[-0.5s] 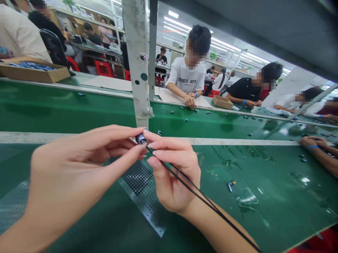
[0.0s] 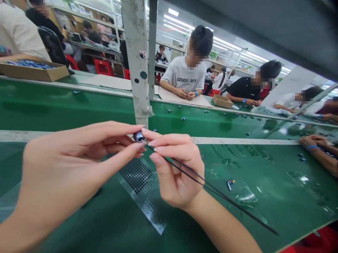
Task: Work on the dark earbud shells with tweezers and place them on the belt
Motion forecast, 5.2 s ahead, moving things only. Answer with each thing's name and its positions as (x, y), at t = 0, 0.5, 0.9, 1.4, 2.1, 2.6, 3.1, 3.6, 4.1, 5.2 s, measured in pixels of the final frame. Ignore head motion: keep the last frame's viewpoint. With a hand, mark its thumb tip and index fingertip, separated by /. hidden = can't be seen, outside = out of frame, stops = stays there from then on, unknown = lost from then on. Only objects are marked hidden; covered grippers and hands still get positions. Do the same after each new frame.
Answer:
black tweezers: (210, 188) (198, 165) (172, 174) (171, 189) (170, 204) (171, 193) (173, 165) (178, 162) (180, 139) (200, 133)
dark blue earbud shell: (139, 136) (126, 138) (83, 176) hidden hidden hidden hidden hidden hidden hidden
dark blue earbud shell: (155, 131) (155, 131) (155, 131) (155, 131) (155, 131) (155, 131) (155, 131) (130, 116) (96, 96) (150, 143)
left hand: (138, 143)/(136, 128) (120, 147)/(121, 139) (78, 178)/(84, 178) (138, 198)/(146, 179) (138, 199)/(147, 176) (138, 199)/(146, 179) (131, 143)/(128, 142) (137, 121)/(133, 123) (104, 103)/(104, 103) (154, 148)/(149, 139)
right hand: (156, 156)/(152, 163) (156, 154)/(155, 154) (154, 177)/(153, 177) (151, 190)/(147, 189) (153, 195)/(145, 193) (152, 186)/(145, 185) (162, 166)/(162, 163) (170, 161)/(170, 160) (166, 137)/(166, 137) (170, 132)/(172, 138)

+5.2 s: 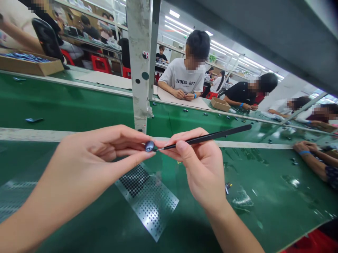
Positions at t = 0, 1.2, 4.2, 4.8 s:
black tweezers: (205, 138) (205, 142) (171, 185) (167, 197)
dark blue earbud shell: (150, 146) (149, 148) (85, 179) hidden
left hand: (156, 152)/(150, 143) (148, 154)/(151, 145) (90, 183)/(94, 177) (134, 206)/(141, 179)
right hand: (173, 137)/(175, 143) (166, 143)/(169, 147) (150, 187)/(149, 187) (147, 195)/(142, 195)

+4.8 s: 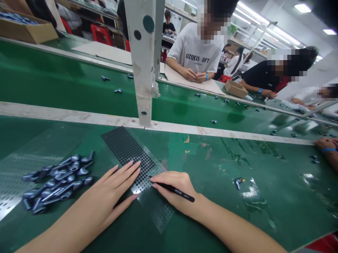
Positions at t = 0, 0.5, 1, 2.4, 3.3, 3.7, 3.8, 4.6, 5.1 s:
black tweezers: (174, 190) (171, 201) (173, 195) (231, 147) (215, 93) (244, 106) (246, 107) (269, 110) (270, 113)
left hand: (137, 195)/(144, 169) (135, 195)/(144, 171) (135, 196)/(146, 170) (210, 121)/(209, 116) (161, 109)/(153, 96) (162, 124)/(160, 109) (163, 124)/(161, 110) (159, 126)/(171, 109) (158, 124)/(168, 108)
right hand: (151, 186)/(146, 185) (153, 191)/(144, 187) (154, 183)/(145, 182) (223, 135)/(220, 138) (177, 75)/(177, 97) (191, 100)/(194, 108) (190, 102)/(195, 110) (196, 102)/(203, 116) (193, 106)/(204, 119)

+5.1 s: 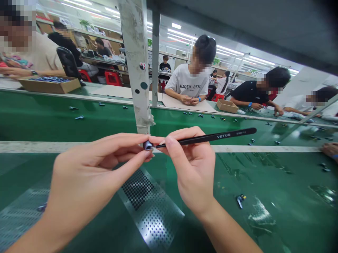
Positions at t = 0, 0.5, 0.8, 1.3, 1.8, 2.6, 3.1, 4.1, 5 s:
black tweezers: (206, 138) (214, 144) (196, 175) (188, 206) (202, 203) (213, 203) (217, 203) (216, 206) (228, 210)
dark blue earbud shell: (148, 145) (147, 146) (146, 144) (141, 144) (142, 145) (143, 146) (144, 147) (144, 147) (141, 152)
left hand: (148, 150)/(153, 139) (148, 151)/(148, 140) (146, 151)/(148, 141) (145, 151)/(145, 141) (145, 154)/(146, 142) (144, 152)/(146, 143) (149, 152)/(147, 139) (146, 155)/(142, 141) (137, 156)/(142, 151)
right hand: (164, 139)/(169, 145) (161, 143)/(167, 152) (154, 160)/(150, 164) (144, 172)/(142, 173) (147, 170)/(151, 168) (152, 167)/(154, 168) (160, 166)/(160, 162) (159, 167)/(163, 162) (157, 170)/(154, 186)

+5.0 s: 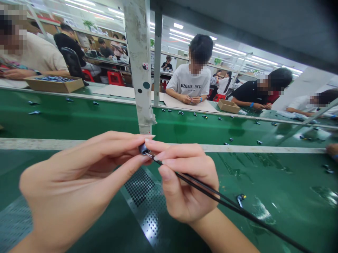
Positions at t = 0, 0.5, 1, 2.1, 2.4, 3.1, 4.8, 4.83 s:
black tweezers: (226, 202) (226, 201) (224, 202) (191, 182) (177, 194) (170, 219) (198, 178) (201, 177)
dark blue earbud shell: (144, 149) (144, 148) (145, 148) (92, 186) hidden hidden hidden hidden
left hand: (140, 152)/(145, 147) (145, 153)/(143, 145) (148, 154)/(138, 138) (86, 191)/(88, 187) (79, 202)/(88, 192) (132, 219)/(143, 193) (151, 183)/(151, 182) (158, 176)/(157, 175)
right hand: (159, 165)/(157, 180) (163, 170)/(161, 174) (153, 172)/(163, 174) (168, 183)/(168, 184) (154, 199)/(153, 197) (152, 209)/(145, 210) (183, 171)/(181, 169) (186, 169)/(184, 167)

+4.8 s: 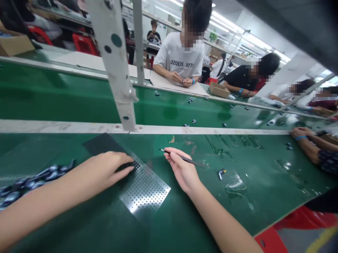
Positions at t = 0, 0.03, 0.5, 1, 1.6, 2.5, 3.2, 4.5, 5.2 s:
black tweezers: (183, 158) (186, 157) (211, 145) (205, 143) (178, 106) (181, 111) (184, 119) (182, 119) hidden
dark blue earbud shell: (186, 125) (186, 125) (182, 121) (179, 118) (101, 85) hidden hidden hidden hidden
left hand: (134, 165)/(135, 164) (142, 158)/(141, 157) (185, 125)/(183, 121) (184, 119)/(182, 116) (131, 106)/(128, 98) (110, 125)/(108, 106) (109, 124)/(105, 107) (109, 125)/(106, 111) (105, 128)/(103, 112)
right hand: (168, 152)/(167, 150) (172, 150)/(170, 148) (201, 135)/(201, 136) (197, 136)/(196, 138) (158, 96)/(161, 105) (125, 103)/(130, 113) (124, 109)/(134, 116) (123, 104)/(139, 120) unknown

